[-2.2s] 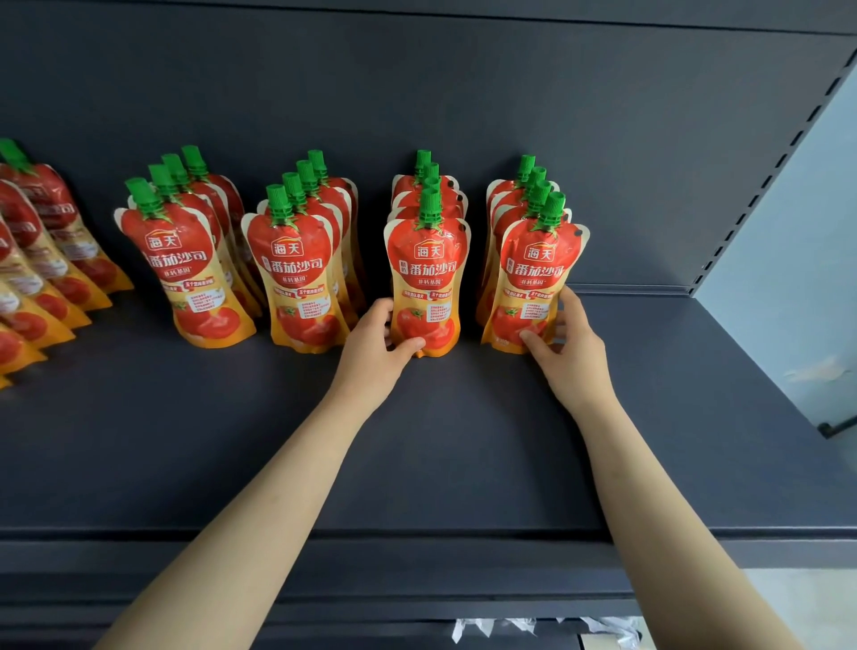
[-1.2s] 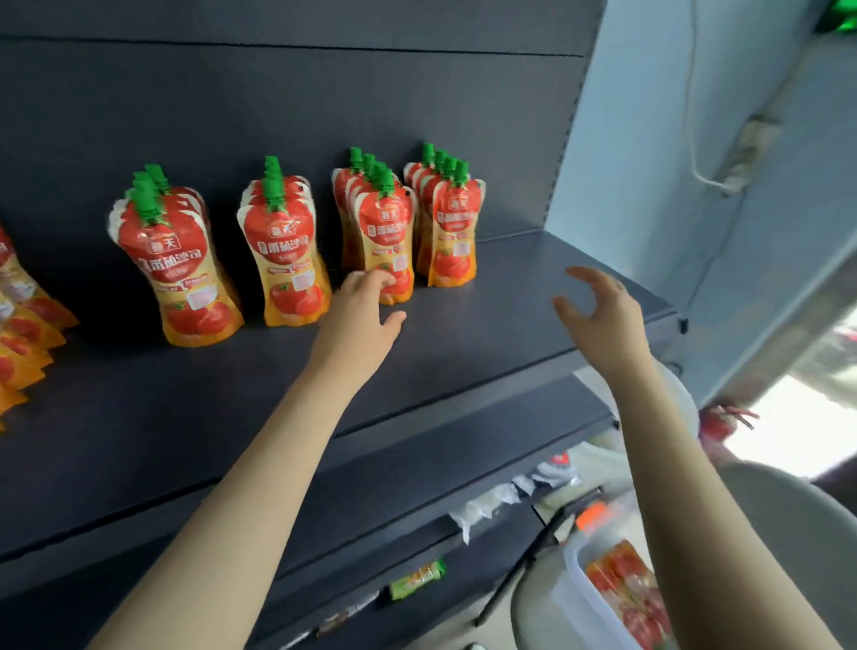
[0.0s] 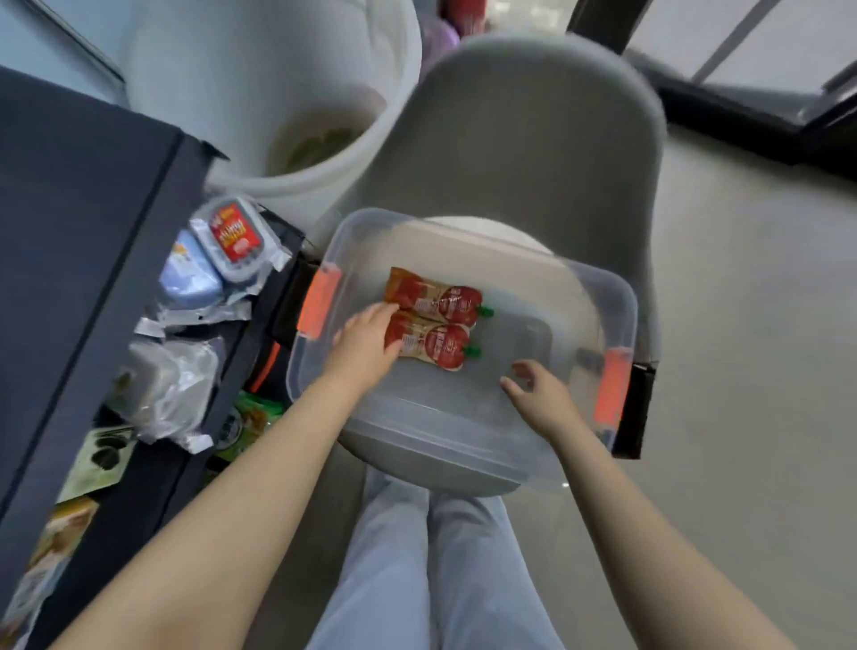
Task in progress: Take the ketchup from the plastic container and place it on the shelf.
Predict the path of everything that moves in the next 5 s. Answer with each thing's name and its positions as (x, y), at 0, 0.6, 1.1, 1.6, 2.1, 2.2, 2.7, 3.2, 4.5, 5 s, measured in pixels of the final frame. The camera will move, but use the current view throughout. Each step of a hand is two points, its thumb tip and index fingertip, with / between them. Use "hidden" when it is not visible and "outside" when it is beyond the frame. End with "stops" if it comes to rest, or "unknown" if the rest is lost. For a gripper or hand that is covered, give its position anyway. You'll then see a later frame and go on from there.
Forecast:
red ketchup pouch with green cap: (435, 298) (436, 311) (434, 320) (434, 316) (423, 311) (395, 312) hidden hidden hidden hidden
red ketchup pouch with green cap: (428, 340) (416, 353) (417, 362) (412, 356) (500, 324) (503, 313) hidden hidden hidden hidden
left hand: (401, 340)/(395, 302) (422, 303)/(423, 277) (416, 317)/(402, 298) (417, 318)/(407, 305) (405, 326)/(400, 305) (383, 338)/(376, 317) unknown
right hand: (500, 379)/(511, 368) (456, 358)/(466, 356) (466, 354)/(477, 368) (440, 357)/(458, 356) (514, 307)/(510, 308) (530, 277)/(523, 284) unknown

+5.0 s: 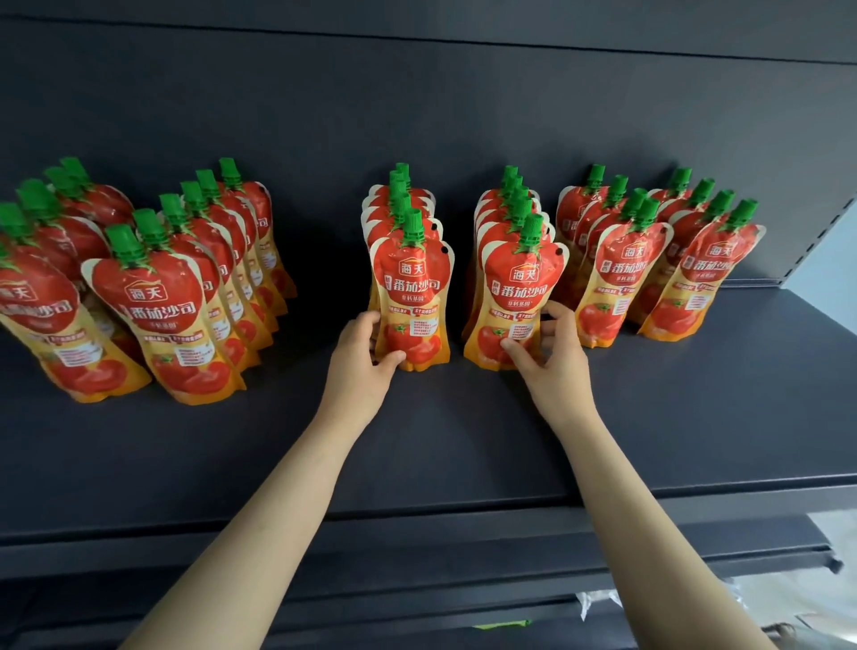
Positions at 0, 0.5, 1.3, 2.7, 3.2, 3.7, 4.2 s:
red ketchup pouch with green cap: (56, 324) (56, 324) (56, 324) (367, 366) (612, 332) (636, 308) (629, 301)
red ketchup pouch with green cap: (167, 326) (167, 326) (167, 326) (481, 379) (723, 339) (741, 309) (737, 300)
left hand: (402, 347)/(387, 312) (401, 345)/(378, 313) (102, 399)/(37, 352) (362, 389)/(353, 354) (605, 351)/(594, 324) (632, 341)/(607, 310) (621, 336)/(600, 310)
right hand: (505, 342)/(536, 306) (502, 335)/(532, 304) (248, 386)/(268, 341) (501, 406)/(496, 387) (719, 365)/(719, 348) (720, 346)/(726, 318) (712, 339)/(724, 304)

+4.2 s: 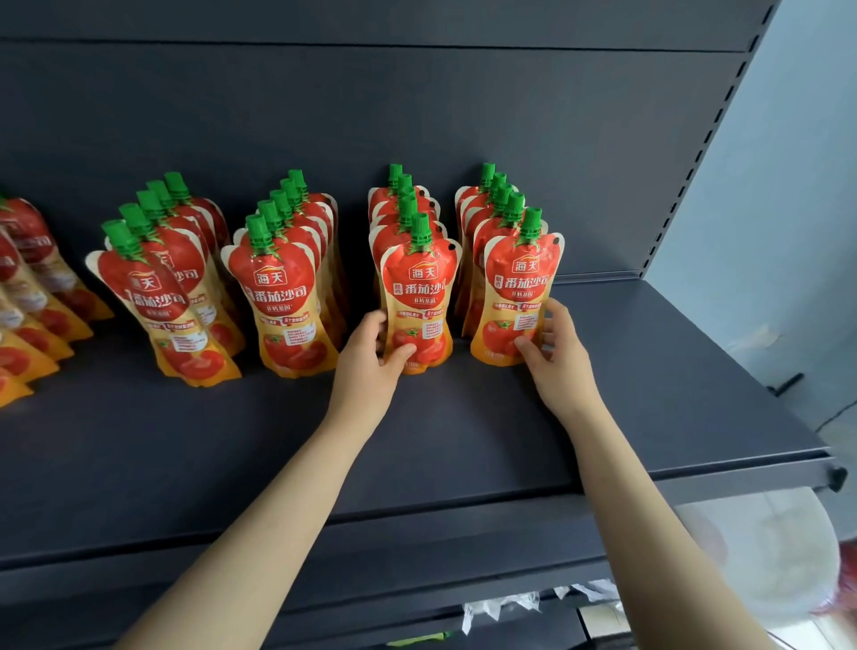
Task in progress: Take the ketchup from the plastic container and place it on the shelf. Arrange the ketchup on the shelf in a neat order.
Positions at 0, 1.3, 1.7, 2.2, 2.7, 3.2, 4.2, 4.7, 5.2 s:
red ketchup pouch with green cap: (418, 303) (365, 333) (365, 333) (365, 333) (365, 333) (365, 333) hidden hidden hidden
red ketchup pouch with green cap: (516, 296) (247, 367) hidden hidden hidden hidden hidden hidden hidden
row of ketchup pouches: (29, 295) (29, 295) (29, 295) (37, 303) (46, 299) (64, 298) (47, 299) (78, 300) (79, 295)
left hand: (414, 340)/(398, 313) outside outside outside outside outside outside outside outside
right hand: (519, 338)/(531, 300) (19, 371)/(29, 336) outside/(9, 311) outside outside/(2, 306) (4, 348)/(24, 302) outside/(37, 232) outside/(59, 247) outside/(61, 237)

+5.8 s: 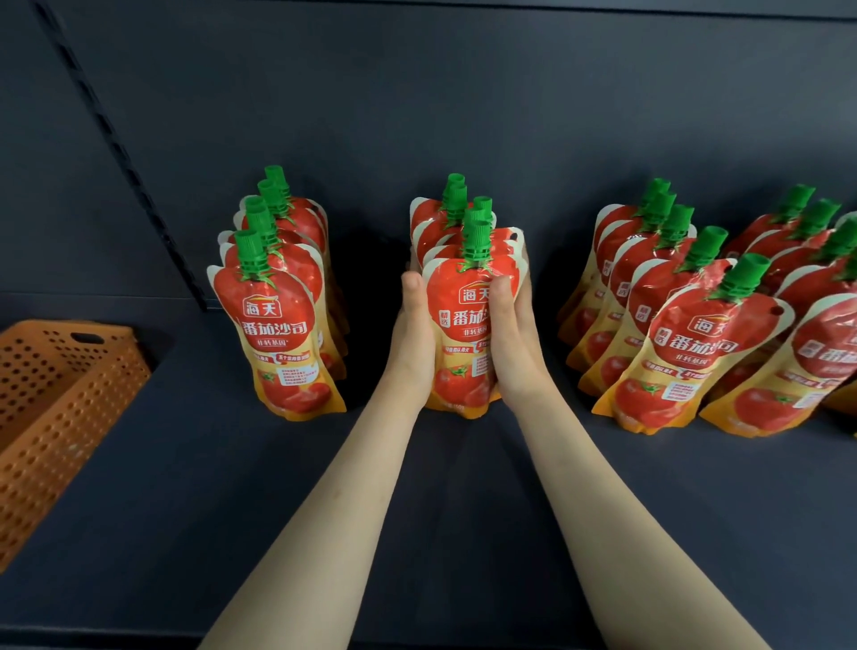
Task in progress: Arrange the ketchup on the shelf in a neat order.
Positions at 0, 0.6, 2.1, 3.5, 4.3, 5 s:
row of ketchup pouches: (467, 303) (497, 310) (512, 314) (521, 318) stops
left hand: (423, 264)/(453, 269) (465, 292)/(478, 274) (497, 321)/(492, 301) (501, 397)/(483, 337) (191, 304)/(225, 280) (254, 322)/(253, 257)
right hand: (490, 279)/(504, 248) (520, 283)/(541, 246) (551, 301)/(522, 277) (549, 389)/(559, 338) (356, 316)/(376, 290) (250, 336)/(330, 267)

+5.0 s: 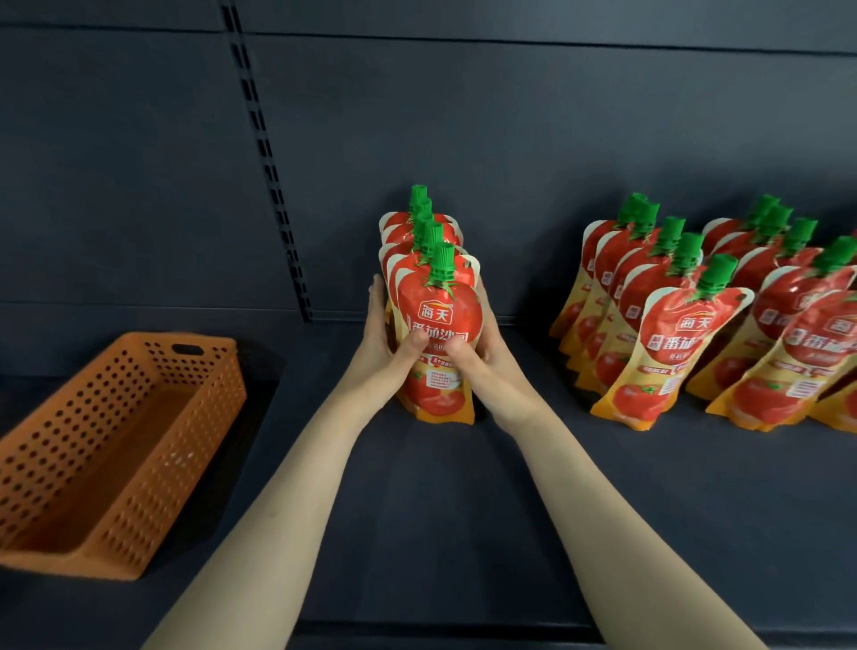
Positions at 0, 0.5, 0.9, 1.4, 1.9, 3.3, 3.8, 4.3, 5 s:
row of ketchup pouches: (433, 314) (432, 311) (451, 309) (491, 313) (498, 319) stops
left hand: (438, 326)/(387, 269) (429, 322)/(402, 283) (453, 312)/(433, 282) (496, 313)/(479, 284) (498, 374)/(455, 305) (442, 284)/(478, 290) (438, 271)/(444, 265) (443, 258)/(498, 271) (442, 266)/(497, 280)
right hand: (435, 338)/(463, 277) (439, 303)/(440, 280) (463, 294)/(447, 287) (516, 298)/(490, 284) (534, 355)/(525, 311) (554, 311)/(510, 302) (567, 301)/(542, 276) (564, 253)/(511, 257) (564, 261)/(514, 267)

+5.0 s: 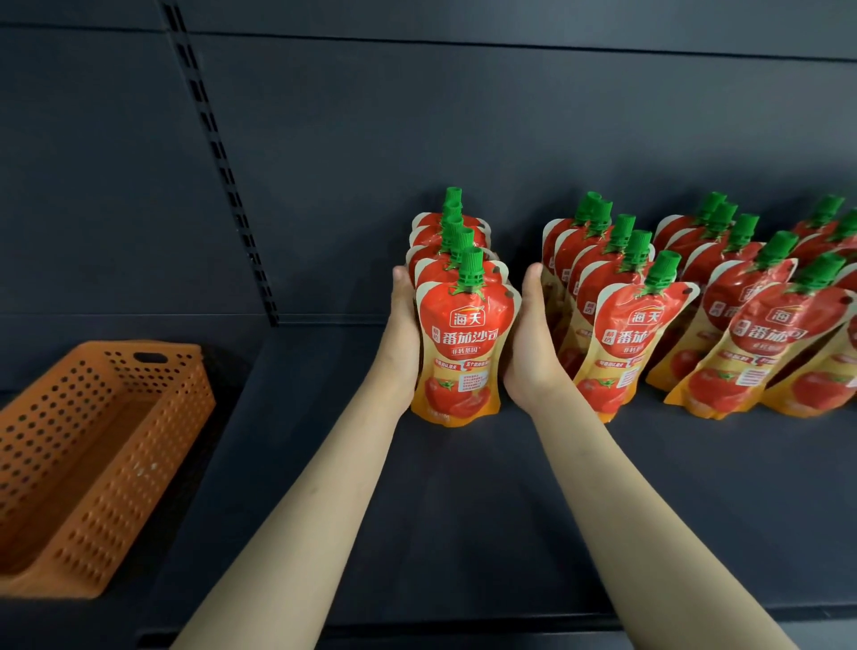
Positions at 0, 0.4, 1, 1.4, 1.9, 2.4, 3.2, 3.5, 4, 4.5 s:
red ketchup pouch with green cap: (829, 362) (829, 362) (829, 362) (829, 362) (829, 362) (850, 345) outside stops
row of ketchup pouches: (459, 316) (458, 316) (454, 315) (445, 326) stops
left hand: (402, 267)/(459, 280) (431, 389)/(426, 358) (432, 394)/(424, 378) (481, 439)/(478, 418) (766, 441)/(706, 376) (760, 392)/(680, 342) (760, 418)/(693, 376) outside outside outside
right hand: (518, 260)/(477, 266) (496, 382)/(480, 373) (481, 383)/(475, 369) (622, 415)/(603, 398) outside (836, 388)/outside outside outside outside outside

